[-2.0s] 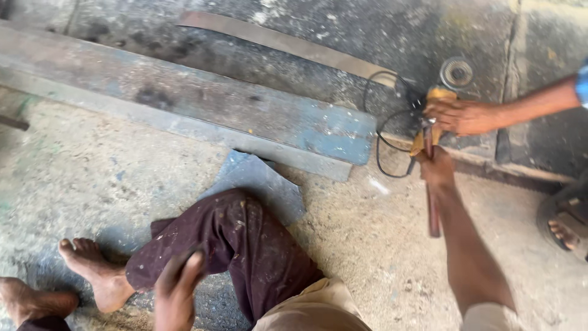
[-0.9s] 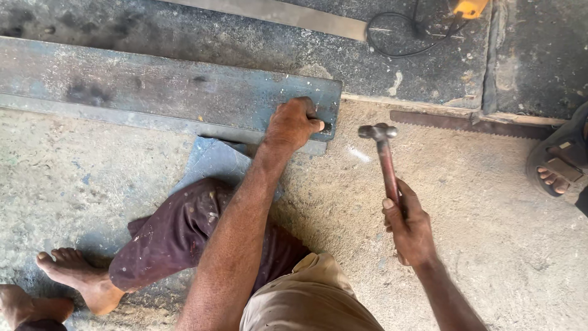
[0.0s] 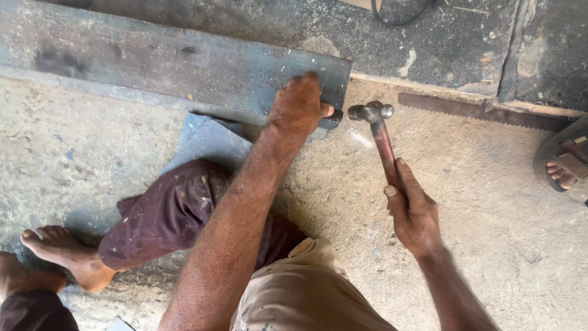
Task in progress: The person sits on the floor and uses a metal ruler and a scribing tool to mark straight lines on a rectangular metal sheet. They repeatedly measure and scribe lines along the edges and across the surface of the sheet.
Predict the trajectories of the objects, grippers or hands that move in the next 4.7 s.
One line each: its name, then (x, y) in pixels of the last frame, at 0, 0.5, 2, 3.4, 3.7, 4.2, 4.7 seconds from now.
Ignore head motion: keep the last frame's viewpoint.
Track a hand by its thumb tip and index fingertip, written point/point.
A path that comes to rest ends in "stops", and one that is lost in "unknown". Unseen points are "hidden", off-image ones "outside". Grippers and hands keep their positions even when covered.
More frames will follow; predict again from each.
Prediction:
ball-peen hammer: (385, 152) (382, 150) (409, 152) (413, 150) (374, 195) (393, 124) (322, 214)
flat black scribing tool: (333, 115) (333, 116) (331, 113) (331, 113) (329, 109) (289, 156) (160, 281)
left hand: (333, 111)/(312, 89) (333, 111)/(317, 93) (333, 107)/(319, 88) (334, 109)/(320, 92) (331, 105)/(318, 87) (286, 169)/(285, 161) (167, 291)/(162, 285)
right hand: (388, 190)/(399, 163) (392, 185)/(397, 158) (401, 185)/(416, 163) (406, 183)/(420, 161) (366, 209)/(367, 197) (389, 147)/(393, 123) (301, 187)/(288, 166)

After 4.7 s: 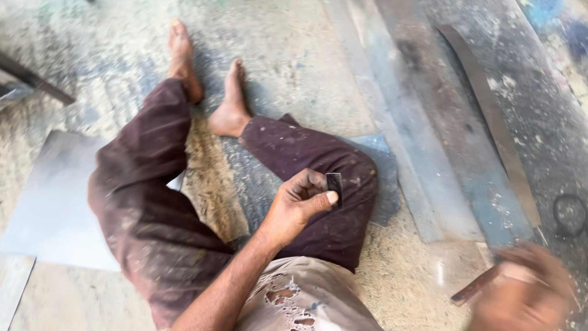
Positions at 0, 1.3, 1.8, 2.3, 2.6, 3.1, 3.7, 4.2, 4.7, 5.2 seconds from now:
flat black scribing tool: (334, 188) (221, 146) (207, 181) (116, 183) (115, 213) (121, 209) (120, 208) (123, 207) (123, 206) (116, 209)
L-shaped steel square ruler: hidden outside outside outside outside outside outside (4, 325) (7, 326) outside
left hand: (332, 198)/(327, 190) (218, 232)/(215, 215) (31, 312)/(27, 313) outside/(21, 320) outside (18, 326)/outside (23, 328)/outside (26, 329)/outside (34, 330)/outside (36, 324)/(16, 327)
right hand: (494, 256)/(506, 239) (230, 157)/(223, 145) (210, 186)/(207, 183) (117, 186)/(120, 186) (115, 216)/(119, 216) (121, 212)/(124, 213) (120, 212)/(122, 209) (123, 211)/(125, 208) (124, 210)/(125, 207) (116, 215)/(120, 213)

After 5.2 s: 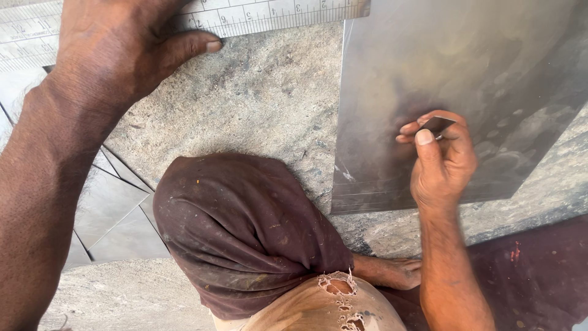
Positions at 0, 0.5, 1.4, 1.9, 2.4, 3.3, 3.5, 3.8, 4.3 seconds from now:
flat black scribing tool: (434, 128) (403, 62) (382, 44) (375, 42) (361, 72) (378, 94) stops
L-shaped steel square ruler: (188, 17) (189, 19) (188, 17) (188, 17) (193, 12) (204, 2) (210, 2) (212, 3) (220, 4)
right hand: (424, 132)/(424, 132) (396, 84)/(408, 56) (378, 74)/(402, 33) (373, 72)/(395, 27) (362, 90)/(381, 51) (372, 113)/(397, 83) stops

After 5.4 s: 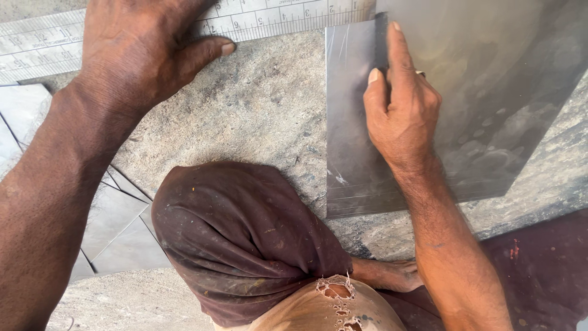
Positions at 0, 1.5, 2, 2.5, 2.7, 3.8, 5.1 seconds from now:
flat black scribing tool: (381, 44) (414, 134) (402, 138) (375, 131) (372, 130) (368, 128) (363, 125)
L-shaped steel square ruler: (213, 22) outside outside outside outside outside outside
left hand: (221, 56)/(207, 11) (258, 7)/outside outside outside outside outside outside
right hand: (383, 73)/(400, 33) (413, 141)/(419, 137) (399, 143)/(407, 139) (378, 135)/(379, 131) (375, 134)/(377, 131) (371, 134)/(373, 130) (370, 128)/(369, 127)

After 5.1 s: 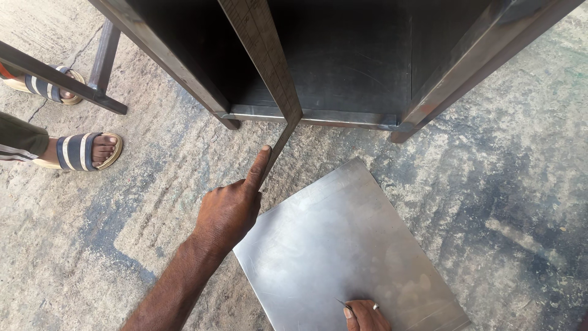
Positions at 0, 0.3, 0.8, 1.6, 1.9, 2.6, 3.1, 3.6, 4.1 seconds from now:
flat black scribing tool: (345, 304) (346, 305) (346, 304) (346, 306) outside (385, 198) (370, 198) (382, 247) (369, 273)
L-shaped steel square ruler: (271, 161) (271, 161) (271, 161) (226, 251) (233, 269) (226, 288) (221, 287) stops
left hand: (257, 196)/(262, 150) (256, 196)/(262, 150) (256, 195)/(262, 150) (229, 268)/(232, 217) (241, 286)/(247, 233) (262, 282)/(265, 246) (260, 274)/(257, 238) (268, 278)/(266, 244) (269, 277)/(269, 244)
right hand: (351, 305)/(352, 304) (351, 305)/(352, 304) (351, 306)/(352, 304) (352, 308)/(351, 302) outside/(364, 325) (379, 214)/(381, 207) (365, 213)/(369, 204) (387, 256)/(387, 240) (376, 282)/(378, 275)

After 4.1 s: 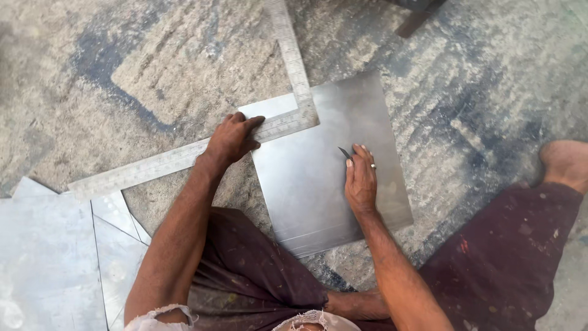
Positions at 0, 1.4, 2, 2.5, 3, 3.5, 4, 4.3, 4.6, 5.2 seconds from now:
flat black scribing tool: (345, 154) (410, 104) (383, 91) (372, 98) (377, 101) (383, 150) (331, 82) (332, 84) (335, 85) hidden
L-shaped steel square ruler: (211, 150) (242, 131) (244, 131) stops
left hand: (257, 146)/(262, 118) (246, 145)/(244, 119) (248, 145)/(246, 117) (249, 146)/(248, 119) (247, 144)/(245, 118) (238, 150)/(239, 125) (247, 145)/(246, 118) stops
right hand: (350, 161)/(352, 156) (405, 121)/(405, 119) (379, 100)/(379, 98) (371, 103)/(367, 100) (380, 105)/(378, 100) (380, 157)/(381, 155) (339, 109)/(331, 95) (336, 115)/(330, 92) stops

